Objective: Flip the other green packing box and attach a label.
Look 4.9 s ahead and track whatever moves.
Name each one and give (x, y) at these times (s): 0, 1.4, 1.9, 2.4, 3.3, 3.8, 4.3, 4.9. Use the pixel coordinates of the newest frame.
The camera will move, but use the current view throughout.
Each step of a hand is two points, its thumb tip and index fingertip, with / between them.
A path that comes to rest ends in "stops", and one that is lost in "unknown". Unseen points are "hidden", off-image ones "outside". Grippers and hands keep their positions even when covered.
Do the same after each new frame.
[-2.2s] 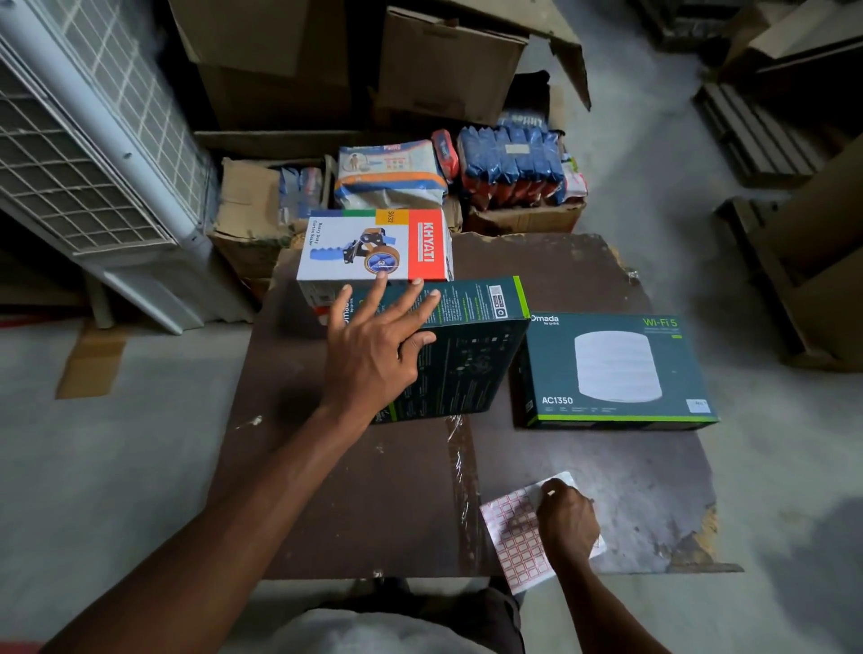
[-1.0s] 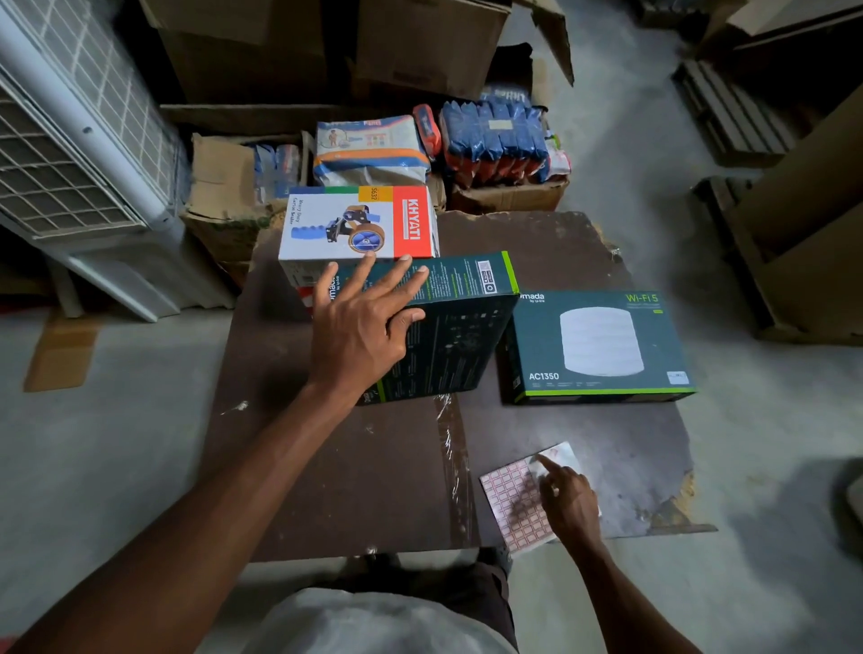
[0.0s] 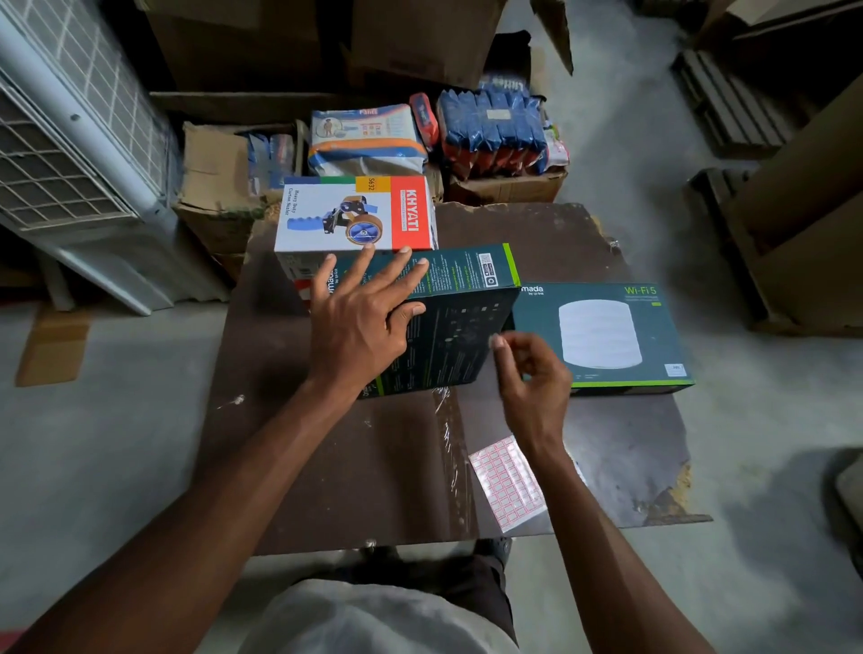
green Omada Wi-Fi box: (426, 317) (413, 322) (410, 317) (410, 315) (425, 302) (393, 325) (397, 343) (389, 343)
left hand: (417, 300)/(414, 258) (405, 309)/(411, 253) (404, 298)/(408, 244) (407, 296)/(398, 248) (375, 331)/(347, 288) (393, 322)/(397, 272) (408, 345)/(405, 289) (353, 354)/(340, 306)
right hand: (498, 342)/(496, 345) (431, 296)/(427, 281) (419, 286)/(418, 273) (427, 306)/(426, 238) (434, 296)/(452, 224) (466, 329)/(498, 282) (437, 343)/(433, 289) (362, 366)/(351, 294)

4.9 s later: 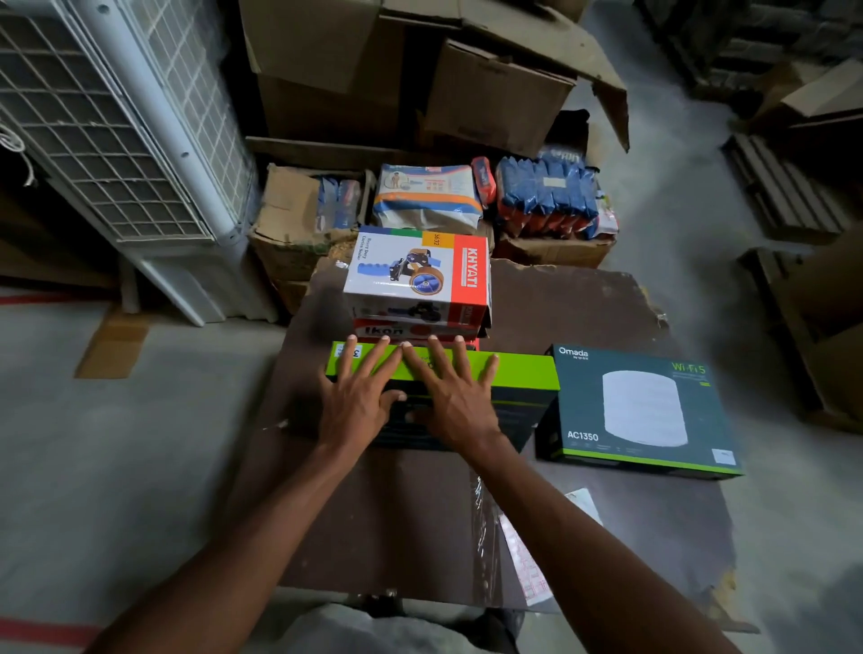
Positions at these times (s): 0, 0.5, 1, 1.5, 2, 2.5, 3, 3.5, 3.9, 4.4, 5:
green Omada Wi-Fi box: (438, 391) (434, 382) (416, 356) (434, 362) stops
left hand: (402, 397)/(397, 350) (353, 411)/(332, 388) (395, 338)/(394, 284) (426, 354)/(418, 296) (422, 346)/(429, 304) (416, 342)/(431, 306) stops
right hand: (410, 410)/(410, 340) (413, 387)/(424, 329) (474, 376)/(482, 333) (449, 363)/(464, 311) (461, 360)/(457, 311) (506, 374)/(503, 345) (612, 556)/(598, 539) (595, 546)/(590, 547) (592, 542)/(594, 549) (591, 526)/(593, 530) (489, 394)/(486, 394)

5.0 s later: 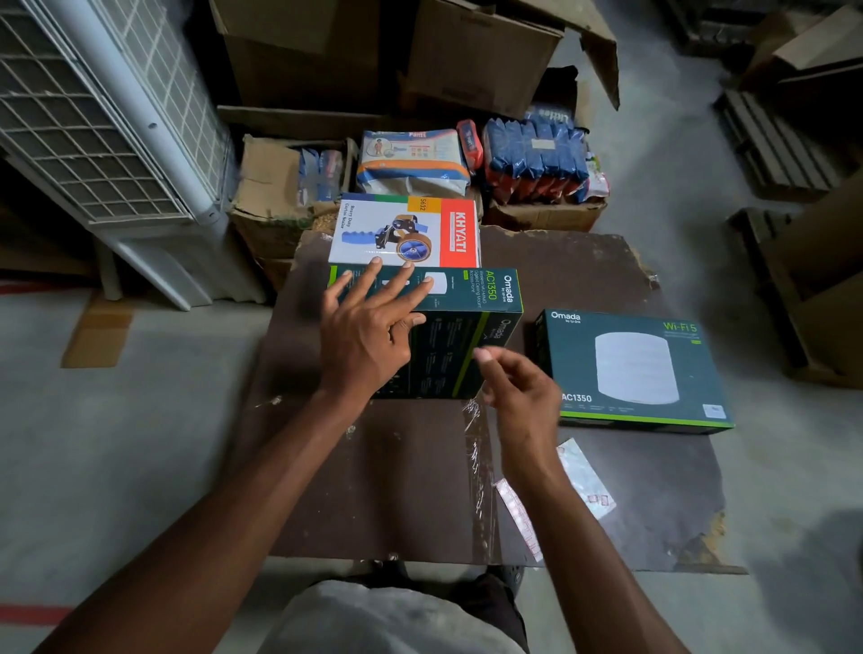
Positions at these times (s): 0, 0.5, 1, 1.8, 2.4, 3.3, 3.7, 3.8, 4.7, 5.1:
green Omada Wi-Fi box: (426, 328) (421, 329) (421, 326) (425, 326) (424, 329) (416, 330) (419, 329) (419, 321) (405, 362) (401, 366)
left hand: (408, 313)/(419, 275) (412, 313)/(419, 279) (420, 312)/(419, 278) (417, 307)/(420, 272) (411, 312)/(418, 274) (376, 325)/(349, 322) (382, 362)/(362, 361) (372, 342)/(349, 326) (428, 377)/(430, 313) (397, 373)/(363, 307)
right hand: (482, 355)/(479, 356) (429, 309)/(428, 314) (428, 303)/(464, 284) (440, 309)/(446, 296) (438, 312)/(437, 298) (421, 322)/(417, 255) (427, 321)/(418, 264) (439, 312)/(432, 253) (479, 309)/(492, 324) (484, 327)/(497, 353)

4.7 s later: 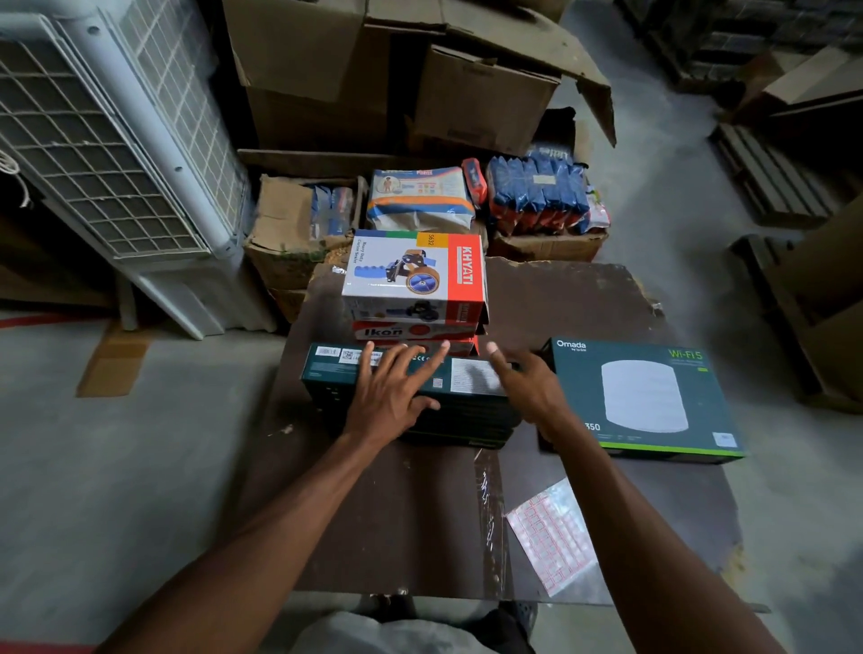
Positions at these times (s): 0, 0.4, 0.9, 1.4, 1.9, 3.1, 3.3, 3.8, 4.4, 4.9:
green Omada Wi-Fi box: (415, 391) (411, 395) (420, 394) (418, 439) (419, 445) (637, 384) (652, 376) (657, 385) stops
left hand: (437, 406)/(439, 343) (407, 402)/(374, 338) (403, 381)/(379, 358) (364, 421)/(349, 400) (371, 441)/(349, 401) (577, 404)/(569, 365) (598, 393)/(589, 358) (606, 400)/(593, 368) stops
right hand: (486, 340)/(499, 353) (491, 357)/(504, 382) (511, 372)/(513, 387) (490, 435)/(492, 421) (480, 441)/(501, 413) (714, 395)/(727, 357) (722, 392)/(733, 357) (719, 394)/(729, 360) stops

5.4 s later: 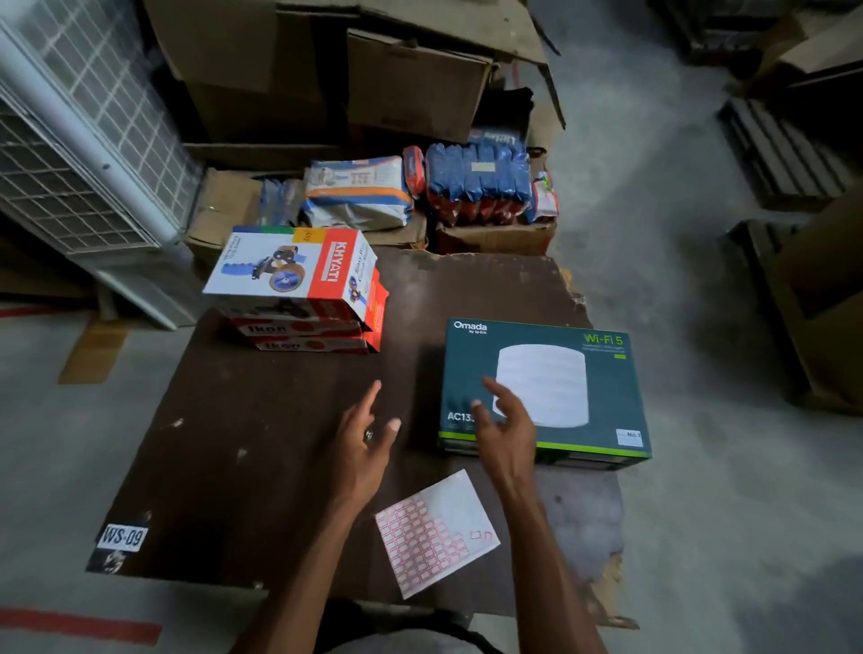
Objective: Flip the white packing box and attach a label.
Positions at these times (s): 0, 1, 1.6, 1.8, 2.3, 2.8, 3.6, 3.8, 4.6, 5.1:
white Khyati carton sealer box: (290, 272) (288, 275) (264, 303) (241, 314) (208, 367) (240, 411) (269, 404) (270, 405) (272, 405) (280, 401)
left hand: (397, 419)/(380, 380) (302, 326)/(278, 290) (260, 342)/(242, 318) (239, 368)/(213, 333) (159, 436)/(96, 353) (167, 411)/(173, 355) (225, 389)/(247, 359) (225, 393)/(249, 359) (234, 407)/(251, 370) (246, 402)/(255, 370)
right hand: (475, 403)/(482, 380) (318, 248)/(339, 224) (305, 286)/(322, 290) (274, 299)/(297, 303) (213, 312)/(238, 337) (265, 338)/(260, 361) (263, 396)/(276, 359) (269, 393)/(275, 362) (269, 405)/(277, 372) (319, 422)/(317, 386)

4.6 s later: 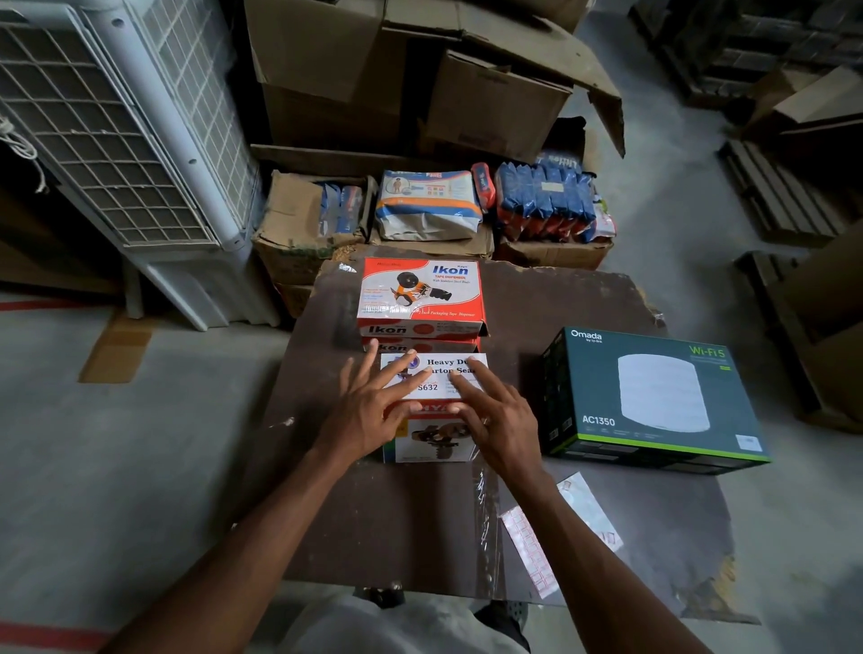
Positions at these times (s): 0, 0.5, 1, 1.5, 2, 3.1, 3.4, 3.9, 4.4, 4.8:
sheet of red and white labels: (561, 534) (561, 534) (555, 533) (554, 536) (557, 537) (573, 529) (564, 515) stops
right hand: (456, 402)/(454, 371) (494, 420)/(493, 386) (575, 504)/(567, 502) (574, 489)/(572, 489) (570, 491)/(567, 491) (580, 485)/(579, 460) (554, 452)/(554, 448) (462, 404)/(465, 400) (442, 406)/(444, 398) (443, 397)/(443, 394)

